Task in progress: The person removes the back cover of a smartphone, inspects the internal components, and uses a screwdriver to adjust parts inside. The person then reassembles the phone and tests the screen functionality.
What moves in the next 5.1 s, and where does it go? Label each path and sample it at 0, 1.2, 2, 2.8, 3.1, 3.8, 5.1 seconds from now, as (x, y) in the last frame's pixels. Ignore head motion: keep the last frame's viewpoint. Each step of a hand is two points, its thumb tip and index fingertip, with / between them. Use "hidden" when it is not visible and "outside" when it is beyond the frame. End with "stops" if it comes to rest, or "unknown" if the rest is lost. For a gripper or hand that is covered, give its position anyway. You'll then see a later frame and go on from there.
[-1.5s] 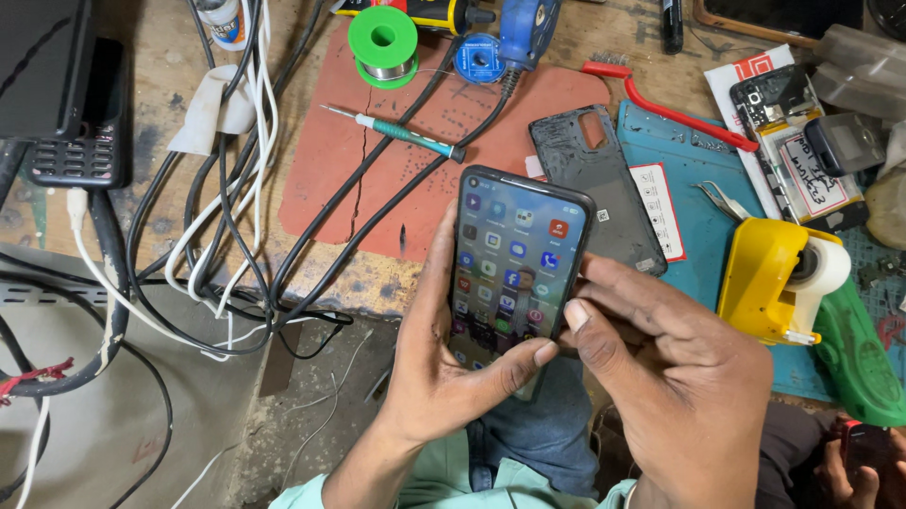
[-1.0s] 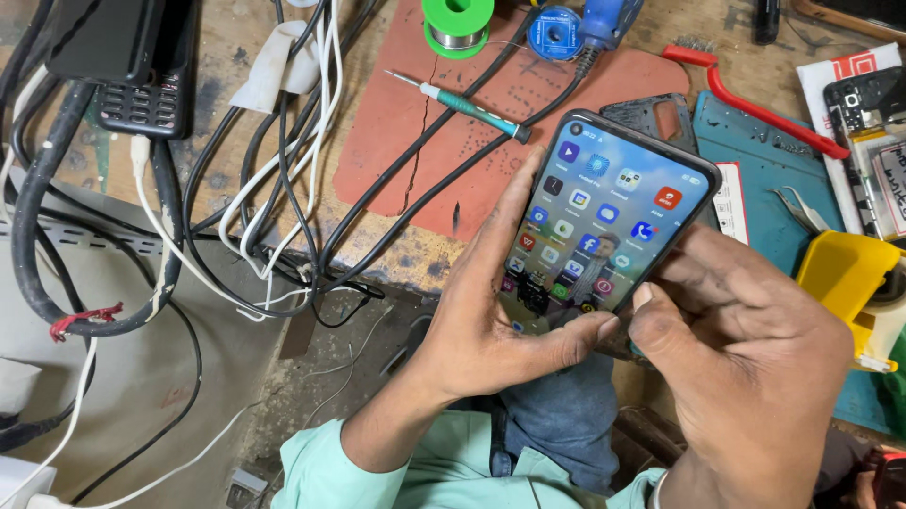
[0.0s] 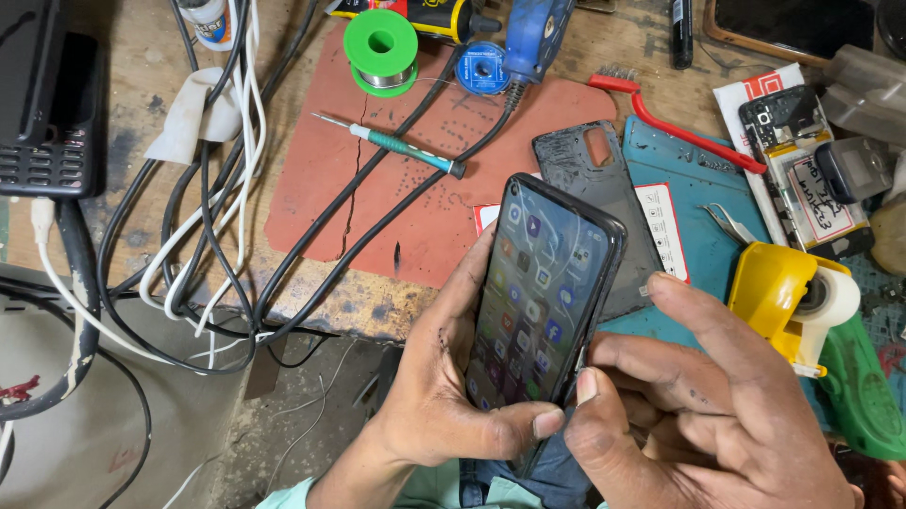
black smartphone without back cover: (541, 311) (517, 333) (602, 368) (642, 389) (656, 395) (670, 380) (517, 265)
left hand: (542, 421)/(515, 226) (439, 363)/(568, 332) (521, 382)/(564, 356) (548, 412)/(569, 380) (551, 403)/(562, 381) (550, 406)/(577, 374) (472, 264)/(387, 166)
right hand: (596, 407)/(677, 293) (603, 360)/(727, 236) (682, 350)/(718, 296) (675, 387)/(707, 350) (668, 405)/(726, 364) (719, 374)/(751, 311) (571, 302)/(592, 263)

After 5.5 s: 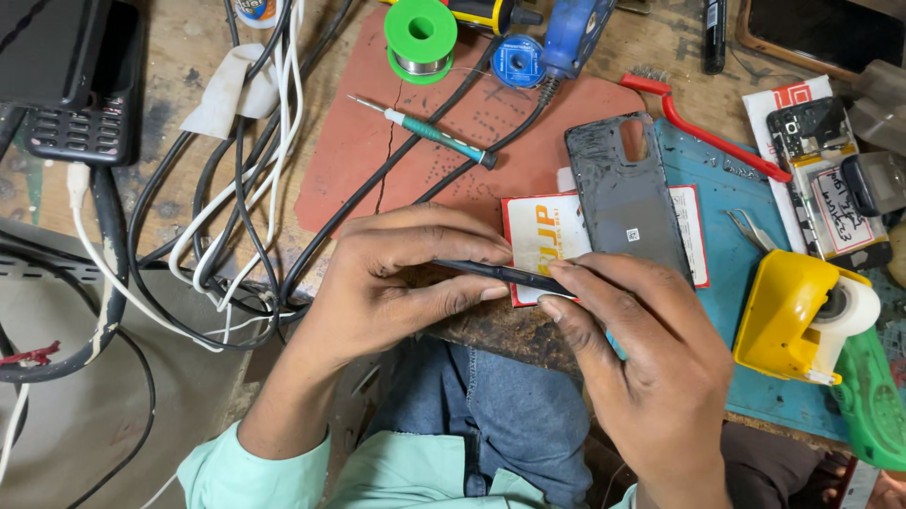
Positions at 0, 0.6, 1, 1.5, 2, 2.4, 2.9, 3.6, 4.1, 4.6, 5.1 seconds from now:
black smartphone without back cover: (524, 279) (529, 279) (523, 277) (525, 267) (525, 266) (532, 264) (558, 283) (565, 281) (552, 279) (562, 281) (565, 284)
left hand: (486, 296)/(499, 250) (499, 291)/(510, 260) (507, 295)/(508, 226) (510, 289)/(508, 259) (512, 281)/(511, 258) (516, 286)/(520, 239) (525, 302)/(547, 263) (511, 304)/(533, 261) (522, 299)/(541, 264) (518, 297)/(537, 262) (514, 297)/(518, 262)
right hand: (552, 314)/(566, 272) (535, 307)/(554, 264) (565, 295)/(565, 266) (546, 287)/(546, 249) (552, 294)/(542, 252) (570, 303)/(579, 254) (620, 288)/(613, 256) (604, 316)/(616, 267) (574, 306)/(573, 271) (593, 310)/(602, 274) (620, 317)/(639, 281)

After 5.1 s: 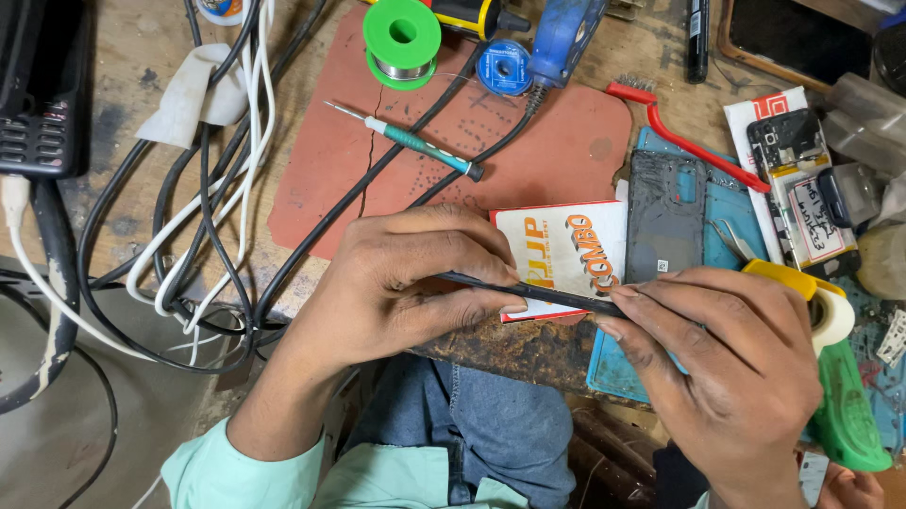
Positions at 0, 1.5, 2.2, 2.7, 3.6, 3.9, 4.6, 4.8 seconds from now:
black smartphone without back cover: (552, 296) (515, 277) (535, 234) (532, 236) (526, 242) (518, 243) (563, 246) (546, 244)
left hand: (502, 311)/(506, 275) (509, 300)/(517, 220) (482, 263)/(362, 106) (445, 224)/(534, 212) (439, 228)/(545, 218) (432, 226)/(533, 210) (579, 360)/(512, 187) (572, 353)/(505, 170)
right hand: (606, 327)/(625, 292) (556, 319)/(545, 284) (622, 275)/(668, 238) (587, 278)/(621, 248) (582, 286)/(610, 254) (576, 289)/(603, 255) (636, 301)/(654, 267) (607, 340)/(624, 304)

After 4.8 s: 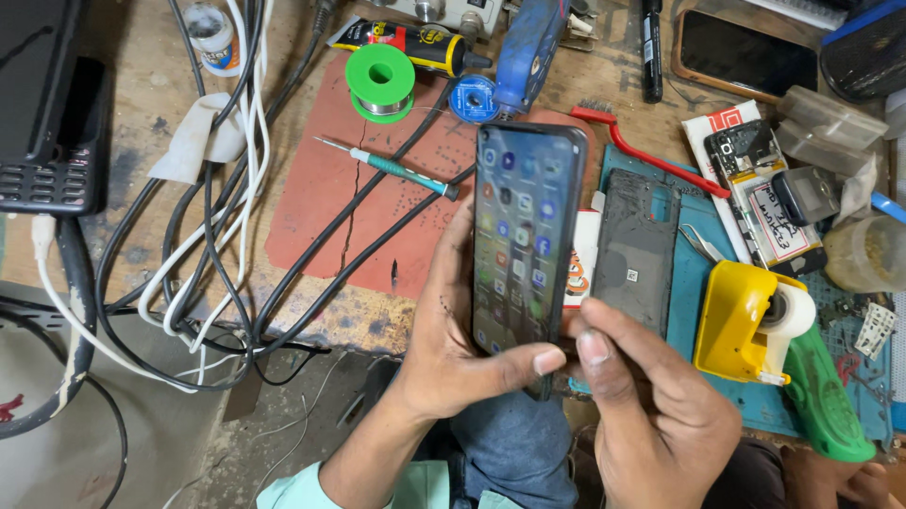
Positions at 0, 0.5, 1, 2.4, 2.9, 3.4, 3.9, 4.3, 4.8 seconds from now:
black smartphone without back cover: (524, 254) (445, 254) (455, 253) (558, 301) (633, 241) (599, 253) (505, 268) stops
green precision screwdriver: (391, 167) (391, 167) (391, 167) (391, 167) (391, 167) (391, 167) (391, 167) (391, 167) (573, 161)
white JJP packet with red border: (582, 257) (582, 257) (582, 257) (582, 257) (559, 258) (543, 258) (500, 307) stops
left hand: (553, 355)/(484, 189) (383, 276)/(502, 241) (386, 264)/(506, 237) (526, 362)/(455, 178) (452, 320)/(472, 274) (488, 305)/(486, 204) (422, 318)/(396, 133) (481, 317)/(426, 160) (473, 317)/(396, 171)
right hand: (591, 344)/(605, 309) (599, 396)/(599, 366) (589, 338)/(602, 317) (574, 396)/(637, 264) (623, 339)/(660, 241) (595, 347)/(648, 245) (549, 331)/(559, 244) (512, 215)/(522, 174) (586, 158)/(605, 131)

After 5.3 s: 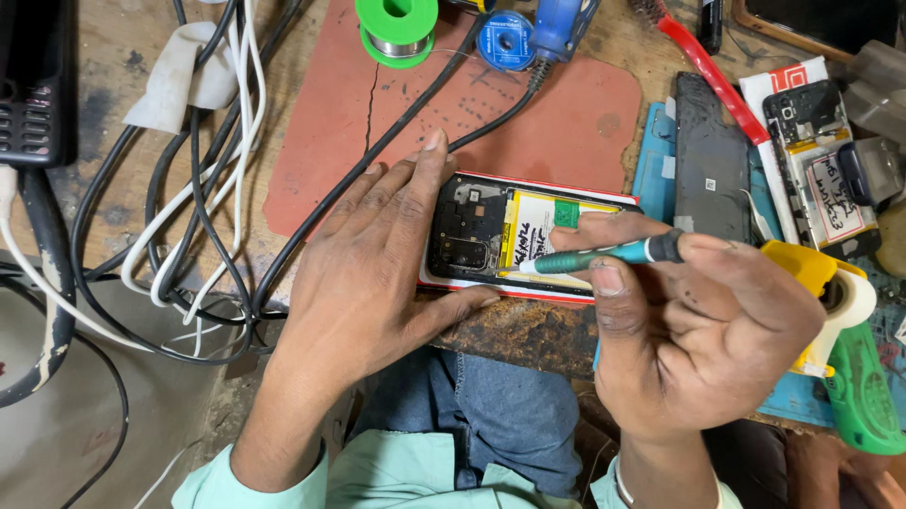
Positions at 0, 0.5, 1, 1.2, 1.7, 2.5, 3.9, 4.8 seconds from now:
black smartphone without back cover: (532, 239) (534, 237) (535, 234) (535, 236) (533, 236) (527, 235) (552, 286) (509, 295)
green precision screwdriver: (587, 259) (574, 268) (566, 264) (561, 262) (582, 250) (658, 164) stops
left hand: (490, 299)/(424, 135) (495, 296)/(429, 130) (496, 296)/(429, 130) (495, 295)/(430, 131) (495, 296)/(431, 131) (465, 300)/(428, 132) (576, 343)/(529, 197) (596, 310)/(477, 189)
right hand: (613, 263)/(704, 244) (593, 280)/(663, 250) (567, 277)/(648, 234) (536, 283)/(633, 236) (562, 263)/(659, 185) (544, 308)/(572, 188) (650, 446)/(641, 385) (615, 415)/(582, 402)

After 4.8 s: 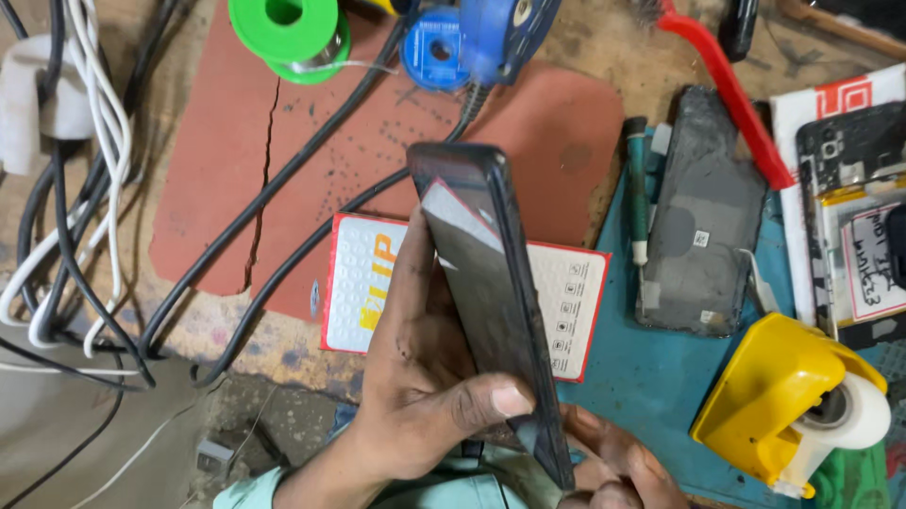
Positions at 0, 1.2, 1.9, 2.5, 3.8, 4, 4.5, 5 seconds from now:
black smartphone without back cover: (491, 304) (441, 231) (489, 252) (492, 287) (516, 268) (527, 273) (516, 302) (442, 244)
left hand: (524, 396)/(439, 207) (506, 367)/(341, 163) (508, 389)/(398, 170) (526, 407)/(402, 189) (537, 398)/(415, 185) (540, 406)/(424, 185) (528, 424)/(441, 184) (439, 346)/(401, 143)
right hand: (601, 427)/(572, 404) (533, 391)/(542, 358) (550, 384)/(569, 354) (564, 376)/(594, 340) (550, 426)/(569, 391) (552, 427)/(571, 395) (575, 404)/(615, 370) (486, 408)/(547, 358)

